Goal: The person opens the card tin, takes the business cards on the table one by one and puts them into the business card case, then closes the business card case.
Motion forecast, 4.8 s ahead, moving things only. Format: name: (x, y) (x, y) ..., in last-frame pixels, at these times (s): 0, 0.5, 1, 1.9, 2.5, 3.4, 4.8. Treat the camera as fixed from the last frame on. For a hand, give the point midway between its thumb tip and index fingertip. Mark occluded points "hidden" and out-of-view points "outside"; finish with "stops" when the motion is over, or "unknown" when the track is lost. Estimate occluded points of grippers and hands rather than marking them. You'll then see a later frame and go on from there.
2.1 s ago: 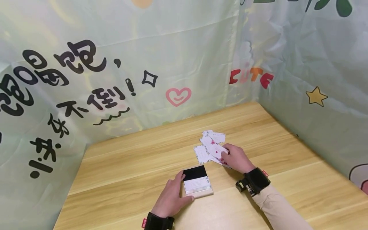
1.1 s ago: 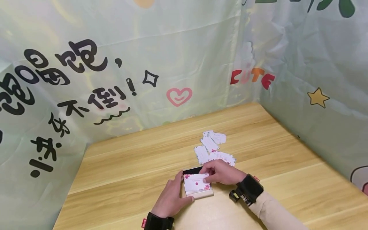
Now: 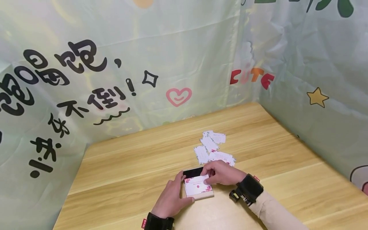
pink floral business card: (221, 157) (221, 157) (221, 157) (221, 157) (221, 157) (218, 160) (198, 177)
right hand: (207, 181) (208, 182) (209, 180) (209, 180) (209, 184) (223, 163) (206, 176)

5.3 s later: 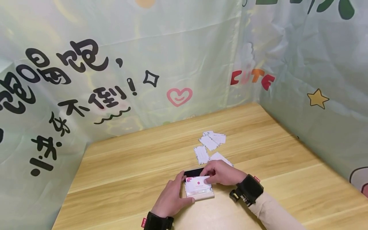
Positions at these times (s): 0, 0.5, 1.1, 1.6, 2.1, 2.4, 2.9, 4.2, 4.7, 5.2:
white patterned business card: (220, 158) (220, 158) (219, 160) (219, 161) (213, 157) (204, 158) (199, 179) (199, 188) stops
white leaf-bordered business card: (202, 155) (202, 155) (202, 155) (202, 155) (202, 155) (202, 155) (202, 155) (202, 154) (212, 161) (220, 167)
left hand: (193, 186) (195, 192) (195, 194) (194, 190) stops
right hand: (206, 182) (207, 186) (221, 163) (223, 161) (221, 153) (212, 159) (205, 177) (208, 168) (218, 165) (223, 165)

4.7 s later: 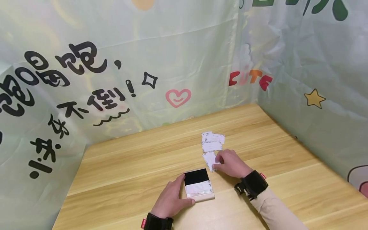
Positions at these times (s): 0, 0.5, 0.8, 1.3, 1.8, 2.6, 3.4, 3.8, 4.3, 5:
white leaf-bordered business card: (211, 161) (219, 167) (221, 160) (222, 162) (222, 162) (224, 159) (199, 174) (199, 183) (199, 187) (200, 189)
right hand: (217, 166) (222, 165) (225, 158) (226, 161) (227, 163) (227, 155) (207, 174) (206, 181) (207, 184) (209, 178)

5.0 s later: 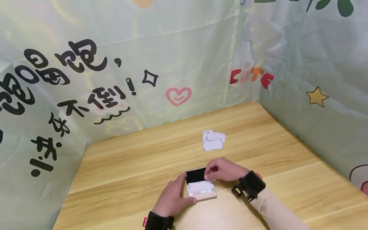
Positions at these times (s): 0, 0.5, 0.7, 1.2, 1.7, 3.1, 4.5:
white leaf-bordered business card: (213, 145) (212, 145) (212, 144) (222, 153) (225, 155) (201, 184) (200, 188)
white leaf-bordered business card: (217, 137) (215, 136) (212, 136) hidden hidden (223, 155) (220, 159)
right hand: (209, 177) (217, 138) (216, 141) (227, 151) (230, 151) (206, 181) (220, 164)

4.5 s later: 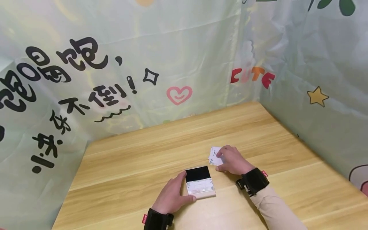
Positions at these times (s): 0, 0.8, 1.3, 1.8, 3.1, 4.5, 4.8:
white leaf-bordered business card: (220, 158) (218, 149) (216, 148) (201, 166) (201, 183) stops
white leaf-bordered business card: hidden (213, 162) (213, 162) (213, 162) (213, 162) (214, 161) (216, 155)
right hand: (220, 163) (224, 148) (220, 146) (208, 164) (207, 182) (217, 166) (218, 160)

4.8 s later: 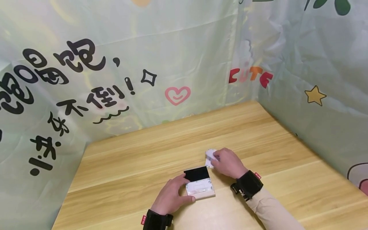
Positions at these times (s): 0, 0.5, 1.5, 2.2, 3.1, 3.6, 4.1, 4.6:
white leaf-bordered business card: (214, 155) (215, 151) (219, 147) (198, 180) (199, 183) (199, 186) stops
left hand: (195, 192) (195, 191) (193, 186) (192, 185) (193, 185) (195, 187) (196, 190) (197, 193)
right hand: (217, 160) (219, 153) (216, 147) (201, 177) (205, 181) (204, 182) (208, 183) (207, 182)

